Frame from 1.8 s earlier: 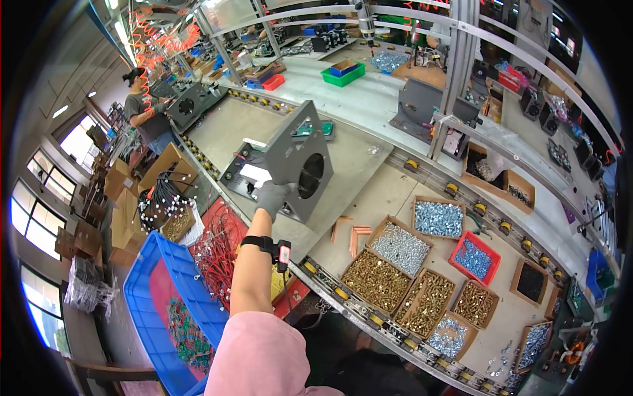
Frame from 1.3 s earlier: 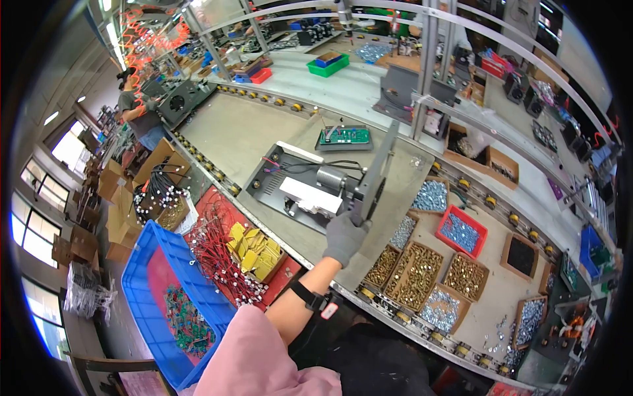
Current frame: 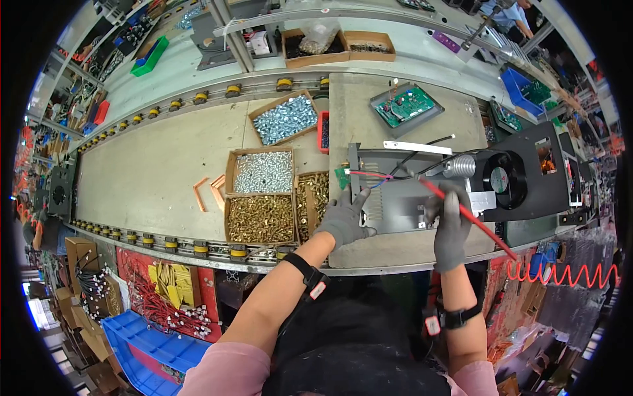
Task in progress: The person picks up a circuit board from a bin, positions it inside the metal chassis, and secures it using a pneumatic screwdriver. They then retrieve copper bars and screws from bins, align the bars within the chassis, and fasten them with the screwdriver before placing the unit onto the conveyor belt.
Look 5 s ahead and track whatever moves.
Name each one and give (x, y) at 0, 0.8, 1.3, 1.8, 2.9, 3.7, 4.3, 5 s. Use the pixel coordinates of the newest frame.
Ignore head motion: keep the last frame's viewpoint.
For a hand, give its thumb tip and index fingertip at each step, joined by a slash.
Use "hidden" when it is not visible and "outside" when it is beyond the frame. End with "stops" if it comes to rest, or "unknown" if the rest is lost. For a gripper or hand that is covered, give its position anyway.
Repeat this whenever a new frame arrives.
dark grey metal chassis with fan: (450, 188) (471, 188) (464, 188) (461, 187) (461, 187) (461, 187) (461, 187) (456, 189)
flat grey-green conveyor pallet: (396, 144) (413, 145) (432, 131) (410, 138) (410, 138) (410, 138) (410, 138) (397, 152)
green circuit board on grey panel: (405, 107) (422, 111) (425, 111) (422, 110) (422, 110) (422, 110) (422, 110) (401, 101)
thick red cable: (465, 213) (480, 188) (574, 357) (585, 287) (574, 270) hidden hidden hidden
L-shaped copper bar: (197, 188) (197, 188) (197, 188) (197, 188) (197, 188) (197, 188) (197, 190) (180, 198)
black cable with red wire end: (396, 175) (414, 179) (436, 168) hidden hidden (428, 178) (428, 178) (404, 174)
left hand: (373, 232)/(364, 188) (396, 230)/(391, 191) (397, 234)/(392, 191) (382, 228)/(378, 213) (384, 250)/(369, 235) (282, 221)/(270, 222) (218, 197)/(213, 203) (194, 212)/(190, 211)
right hand: (452, 194)/(441, 188) (457, 172)/(452, 167) (555, 340)/(557, 333) (571, 288)/(579, 280) (565, 269)/(568, 265) (545, 282)/(548, 279) (459, 258)/(452, 239) (470, 249)/(464, 239)

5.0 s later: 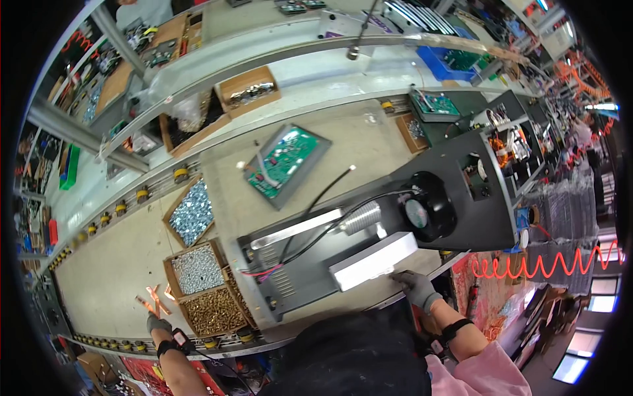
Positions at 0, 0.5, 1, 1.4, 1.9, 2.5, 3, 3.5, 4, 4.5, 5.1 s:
dark grey metal chassis with fan: (371, 238) (349, 245) stops
green circuit board on grey panel: (285, 161) (272, 168) stops
L-shaped copper bar: (145, 305) (154, 325) (206, 312) (208, 279) (225, 272) (261, 310) (172, 184) (173, 232) (195, 245) (214, 256) (225, 243)
black cable with red wire end: (312, 241) (294, 240) (294, 240) (294, 240) (294, 240) (308, 262) (287, 270) (294, 250) (303, 199) stops
left hand: (161, 315)/(158, 314) (161, 315)/(161, 314) (213, 307)/(212, 304) (207, 275)/(209, 274) (222, 273)/(222, 271) (262, 307)/(261, 304) (182, 177)/(195, 171) (194, 229)/(202, 222) (215, 245)/(218, 242) (238, 263)/(235, 255) (237, 249)/(232, 248)
right hand: (407, 283)/(398, 276) (441, 200)/(440, 195) (435, 179)/(435, 175) (444, 195)/(445, 191) (432, 201)/(431, 195) (444, 285)/(441, 279) (384, 320)/(387, 308) (273, 275)/(273, 256) (282, 267)/(276, 250) (253, 274)/(248, 261) (250, 257)/(252, 253)

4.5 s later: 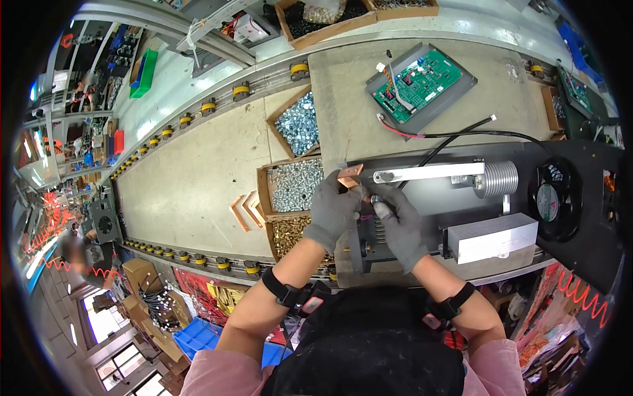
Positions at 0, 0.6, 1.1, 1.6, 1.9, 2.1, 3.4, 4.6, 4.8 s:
dark grey metal chassis with fan: (473, 208) (473, 208) (473, 208) (473, 208) (481, 201) (497, 198) (524, 192) (549, 194) (548, 193)
flat grey-green conveyor pallet: (423, 153) (423, 153) (423, 153) (423, 153) (434, 143) (453, 143) (470, 140) (480, 136) (480, 135)
green circuit board on grey panel: (419, 86) (419, 86) (419, 86) (419, 86) (428, 87) (447, 89) (480, 88) (489, 86) (493, 87)
L-shaped copper bar: (350, 175) (367, 158) (369, 162) (371, 158) (390, 155) (419, 155) (449, 149) (466, 122) (470, 122)
black cable with red wire end: (460, 134) (460, 134) (460, 134) (460, 134) (467, 132) (483, 136) (511, 136) (528, 138) (532, 140)
left hand: (362, 189)/(358, 177) (364, 171)/(355, 168) (362, 175)/(355, 170) (363, 174)/(355, 169) (379, 172)/(373, 163) (409, 171)/(402, 161) (448, 166)/(443, 164) (411, 215)/(400, 210) (399, 219)/(383, 219)
right hand: (378, 206)/(376, 189) (372, 183)/(374, 179) (370, 185)/(370, 181) (373, 177)/(376, 180) (390, 175)/(386, 180) (415, 185)/(411, 183) (421, 233)/(418, 220) (520, 176)/(528, 154) (523, 177)/(531, 156)

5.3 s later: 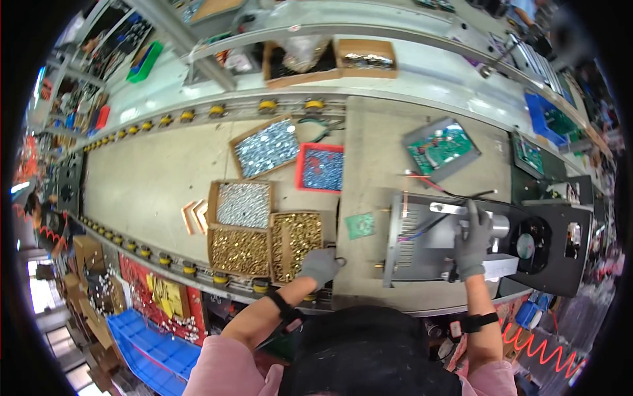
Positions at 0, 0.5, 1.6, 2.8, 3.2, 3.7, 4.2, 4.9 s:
L-shaped copper bar: (410, 178) (412, 180) (417, 181) (437, 208) (439, 227) (436, 228) (438, 226) (429, 231)
left hand: (345, 260)/(332, 259) (340, 220)/(339, 212) (341, 229)/(338, 220) (419, 214)/(416, 205) (421, 237)/(420, 228) (419, 238)/(420, 228) (417, 238)/(419, 226) (417, 241)/(421, 232)
right hand: (462, 228)/(471, 202) (477, 240)/(482, 220) (409, 265)/(407, 253) (437, 261)/(436, 253) (439, 244)/(443, 231) (439, 240)/(443, 225) (452, 249)/(452, 236) (424, 239)/(435, 231)

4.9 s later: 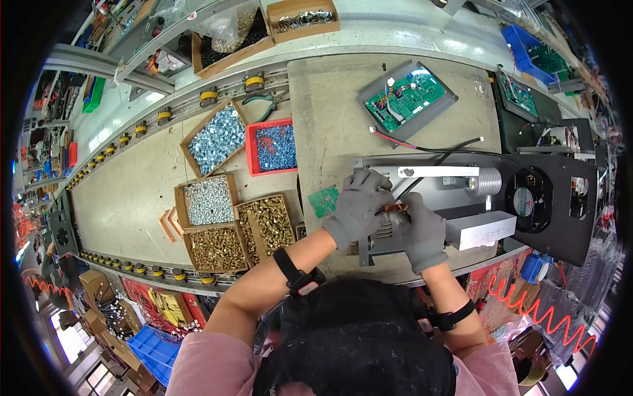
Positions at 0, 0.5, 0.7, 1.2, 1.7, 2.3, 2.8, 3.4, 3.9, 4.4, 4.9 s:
L-shaped copper bar: (392, 208) (392, 202) (393, 186) (404, 177) (398, 179) (396, 174) (402, 179) (400, 178) (398, 180) (411, 183) (412, 187)
red pneumatic screwdriver: hidden hidden hidden hidden hidden hidden hidden hidden hidden (503, 326) (478, 307)
left hand: (386, 215)/(390, 203) (386, 214)/(382, 197) (392, 193)/(381, 179) (394, 173)/(376, 166) (389, 179)/(372, 172) (385, 173)/(373, 171) (390, 177)/(376, 173) (391, 173)/(377, 172) (390, 179)/(379, 171) (401, 175)/(391, 188) (403, 186)/(387, 192)
right hand: (393, 212)/(406, 201) (426, 196)/(430, 201) (438, 168)/(426, 183) (429, 166)/(420, 180) (428, 169)/(420, 181) (426, 173)/(420, 190) (427, 173)/(419, 184) (406, 177)/(408, 176) (410, 177)/(410, 178) (465, 293)/(459, 286) (471, 308)/(483, 304)

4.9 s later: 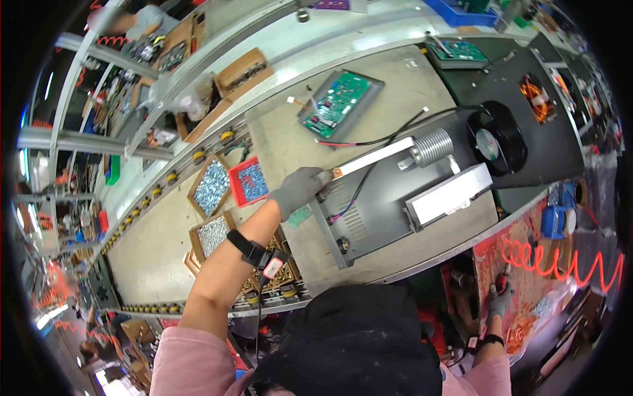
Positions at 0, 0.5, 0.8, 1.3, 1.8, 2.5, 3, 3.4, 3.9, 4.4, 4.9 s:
L-shaped copper bar: (336, 173) (324, 180) stops
red pneumatic screwdriver: (501, 284) (520, 253) (459, 224) (314, 157) (331, 149) (333, 151) (339, 145) (337, 143) (309, 154) (319, 147) (313, 153)
left hand: (331, 176)/(326, 186) (276, 207)/(275, 204) (293, 266)/(293, 261) (295, 264)/(293, 256) (300, 262)/(297, 250) (289, 267)/(288, 263) (339, 230)/(337, 204) (373, 191)/(374, 162) (371, 189)/(375, 164) (354, 182)/(356, 174) (342, 185)/(341, 173)
right hand: (493, 287)/(507, 280) (532, 261)/(518, 216) (464, 231)/(445, 187) (301, 172)/(299, 124) (323, 159)/(322, 125) (322, 154)/(324, 121) (325, 141)/(325, 113) (324, 138)/(323, 108) (306, 162)/(300, 136) (314, 155)/(307, 127) (307, 159)/(303, 132)

